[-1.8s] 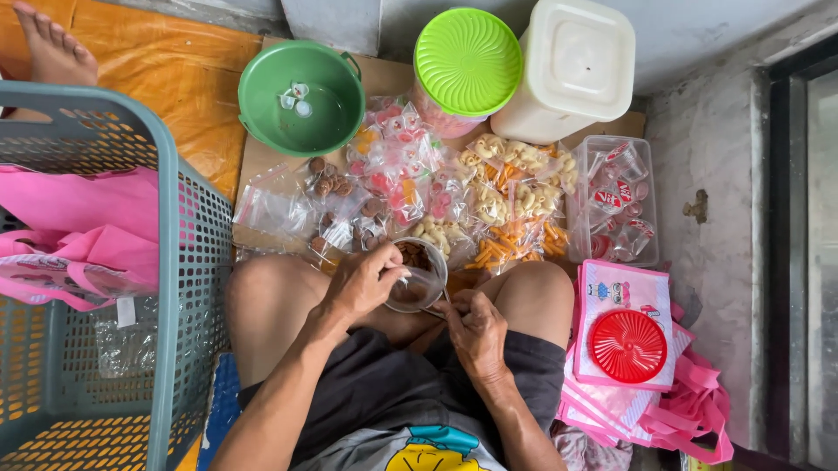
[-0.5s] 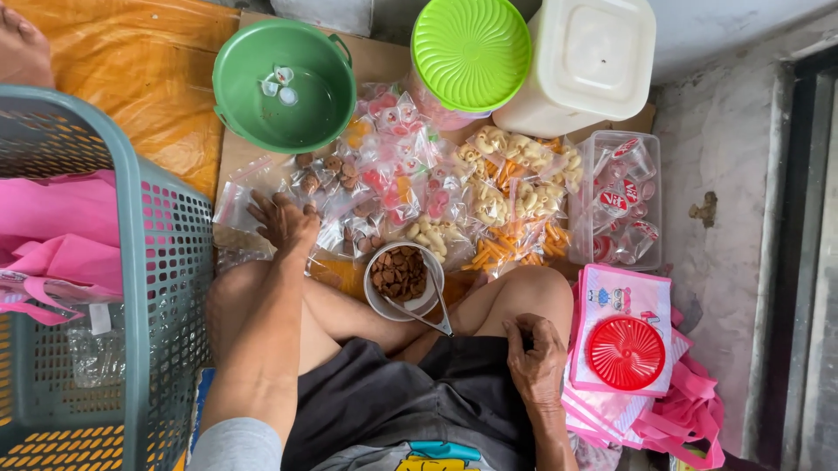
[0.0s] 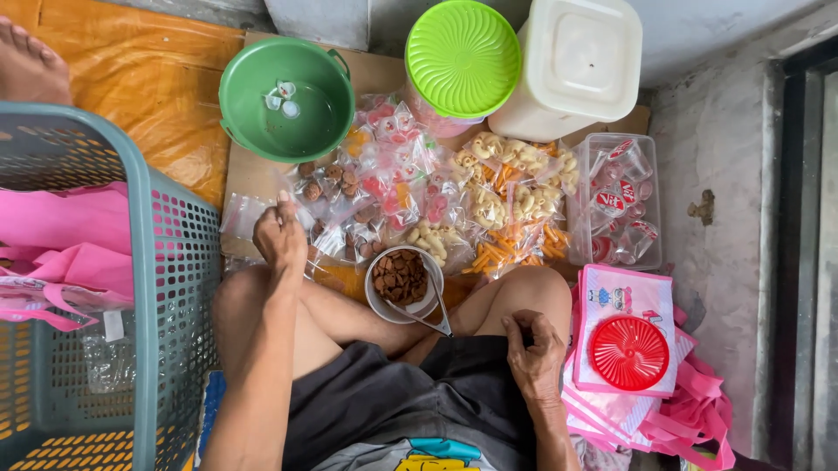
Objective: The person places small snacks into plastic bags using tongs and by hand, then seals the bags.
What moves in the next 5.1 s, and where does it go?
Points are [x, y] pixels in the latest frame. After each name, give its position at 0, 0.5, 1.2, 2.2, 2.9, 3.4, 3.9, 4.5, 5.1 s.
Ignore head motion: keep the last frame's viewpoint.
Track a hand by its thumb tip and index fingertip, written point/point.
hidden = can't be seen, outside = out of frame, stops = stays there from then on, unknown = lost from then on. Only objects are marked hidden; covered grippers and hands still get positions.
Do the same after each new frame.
metal tongs: [433, 311] [433, 311] [433, 311] [433, 311] [433, 311] [433, 311] [427, 298] [420, 278] [420, 281]
small clear zip bag: [288, 200] [399, 332] [416, 322] [397, 337] [394, 311] [336, 320] [334, 298] [340, 296] [340, 294]
left hand: [280, 193]/[298, 216] [368, 291]/[384, 329] [400, 342]/[381, 327] [379, 346]/[371, 340] [387, 333]/[403, 330] [350, 298]/[356, 296] [348, 273]/[361, 280] stops
right hand: [508, 319]/[515, 321] [430, 318]/[423, 319] [398, 361]/[403, 360] [408, 348]/[415, 351] [409, 329]/[415, 339] [415, 332]/[427, 310] [431, 307]/[440, 289] [431, 298]/[441, 291] [433, 298]/[439, 293]

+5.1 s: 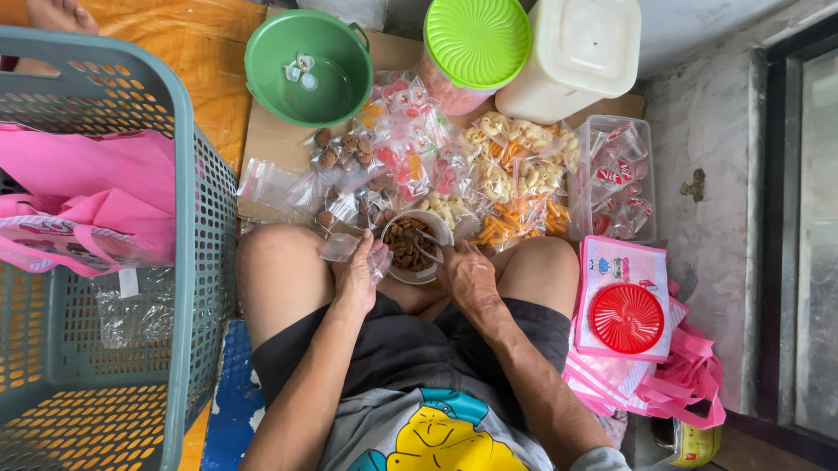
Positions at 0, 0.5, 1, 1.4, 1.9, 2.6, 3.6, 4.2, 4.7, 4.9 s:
metal tongs: [429, 247] [426, 239] [427, 245] [427, 248] [430, 254] [429, 251] [436, 250] [441, 279] [419, 275] [440, 284]
left hand: [369, 228]/[379, 241] [368, 229]/[379, 242] [368, 228]/[379, 241] [366, 227]/[377, 240] [364, 229]/[379, 241] [365, 228]/[380, 240] [364, 226]/[374, 235] [340, 218]/[360, 224] [365, 219]/[382, 222] [348, 220]/[368, 225]
right hand: [442, 264]/[447, 259] [444, 252]/[449, 249] [437, 265]/[451, 260] [435, 270]/[448, 265] [442, 275]/[450, 268] [441, 270]/[448, 261] [444, 268]/[453, 260] [479, 298]/[479, 289] [445, 295]/[450, 283] [455, 303]/[463, 283]

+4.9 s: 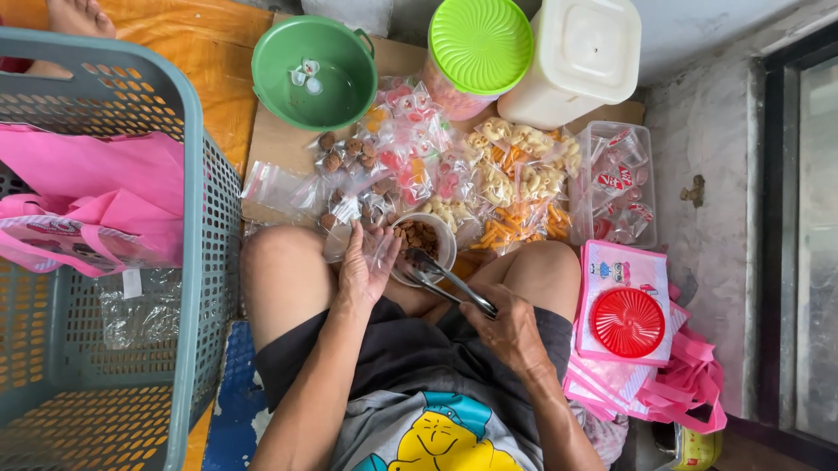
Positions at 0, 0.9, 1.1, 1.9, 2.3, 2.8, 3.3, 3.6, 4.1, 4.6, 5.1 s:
metal tongs: [446, 284] [430, 246] [430, 239] [431, 242] [438, 242] stops
right hand: [461, 304]/[468, 284] [450, 259]/[456, 258] [449, 253]/[452, 248] [453, 254]/[453, 249] [463, 250]/[464, 250] [460, 256]/[460, 253] [452, 260]/[459, 246] [456, 263]/[456, 254] [459, 268]/[464, 259] stops

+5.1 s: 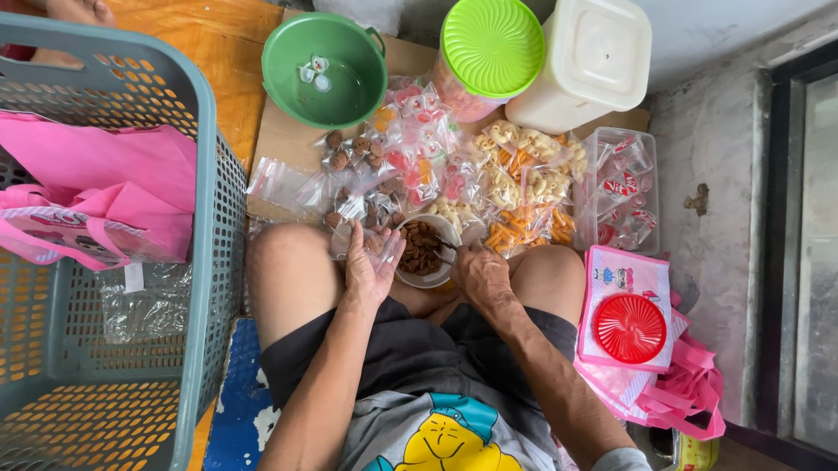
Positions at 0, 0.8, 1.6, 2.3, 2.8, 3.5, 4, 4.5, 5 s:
metal tongs: [444, 250] [460, 256] [474, 265] [432, 252] [457, 265] [433, 268] [452, 285] [440, 253] [434, 241]
small clear zip bag: [364, 243] [362, 243] [364, 242] [364, 241] [363, 241] [381, 243] [373, 241] stops
left hand: [349, 218]/[377, 228] [342, 220]/[375, 227] [352, 218]/[378, 226] [362, 217]/[377, 223] [355, 218]/[375, 224] [361, 217]/[391, 209] [376, 226]/[377, 223] [357, 217]/[370, 224] [352, 216]/[373, 223]
right hand: [458, 266]/[464, 262] [484, 271]/[485, 264] [485, 283]/[491, 271] [446, 269]/[452, 266] [487, 283]/[486, 278] [460, 284]/[459, 272] [467, 313]/[474, 286] [461, 270]/[461, 261] [454, 254]/[459, 246]

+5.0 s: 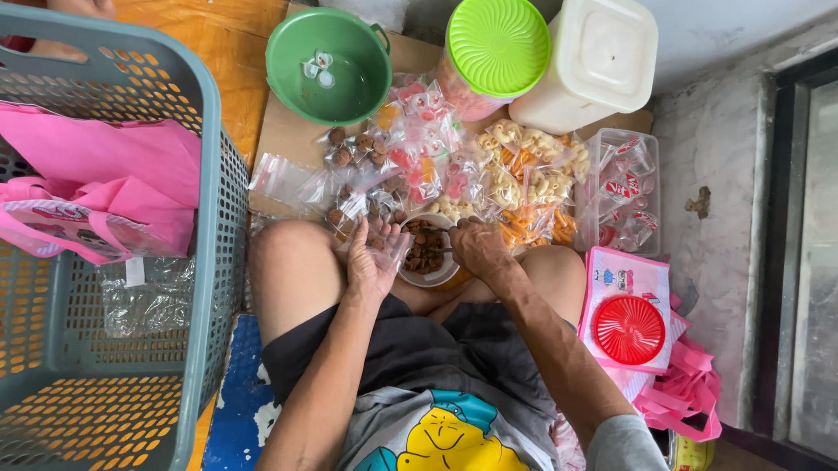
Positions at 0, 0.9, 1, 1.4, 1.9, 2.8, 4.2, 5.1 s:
metal tongs: [439, 239] [449, 277] [444, 277] [431, 268] [457, 265] [459, 261] [443, 255] [435, 253]
left hand: [358, 213]/[378, 220] [342, 217]/[374, 217] [343, 217]/[373, 217] [351, 217]/[380, 220] [344, 215]/[376, 219] stops
right hand: [458, 253]/[463, 245] [491, 301]/[488, 291] [481, 299]/[477, 291] [459, 288]/[459, 275] [468, 287]/[476, 266] [471, 280]/[473, 271] [453, 279]/[462, 266] [439, 273]/[450, 261]

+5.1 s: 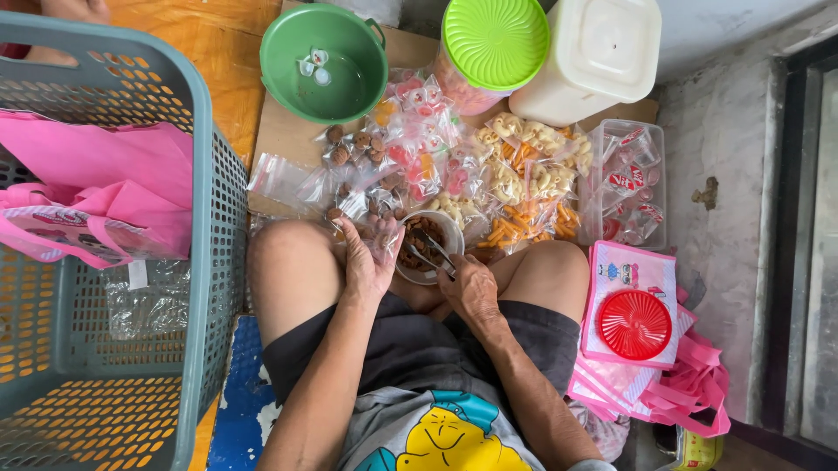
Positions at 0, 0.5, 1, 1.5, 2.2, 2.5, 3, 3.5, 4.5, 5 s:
metal tongs: [433, 253] [440, 253] [461, 269] [433, 270] [442, 268] [449, 283] [449, 283] hidden hidden hidden
small clear zip bag: [372, 237] [372, 236] [370, 238] [376, 241] [385, 242] [413, 253] [437, 248] [437, 280] stops
left hand: [336, 217]/[374, 215] [337, 220]/[374, 218] [331, 220]/[373, 216] [344, 220]/[383, 220] [366, 220]/[384, 218] [384, 229]/[403, 227] [421, 251]/[415, 226] [447, 274]/[446, 270] [444, 280]/[434, 257] [438, 280]/[420, 260]
right hand: [438, 271]/[450, 259] [451, 270]/[458, 264] [496, 297]/[493, 288] [468, 292]/[469, 282] [446, 285]/[461, 261] [429, 274]/[443, 258] [471, 254]/[471, 253] [451, 273]/[456, 272] [446, 278]/[460, 269] [451, 282]/[466, 274]

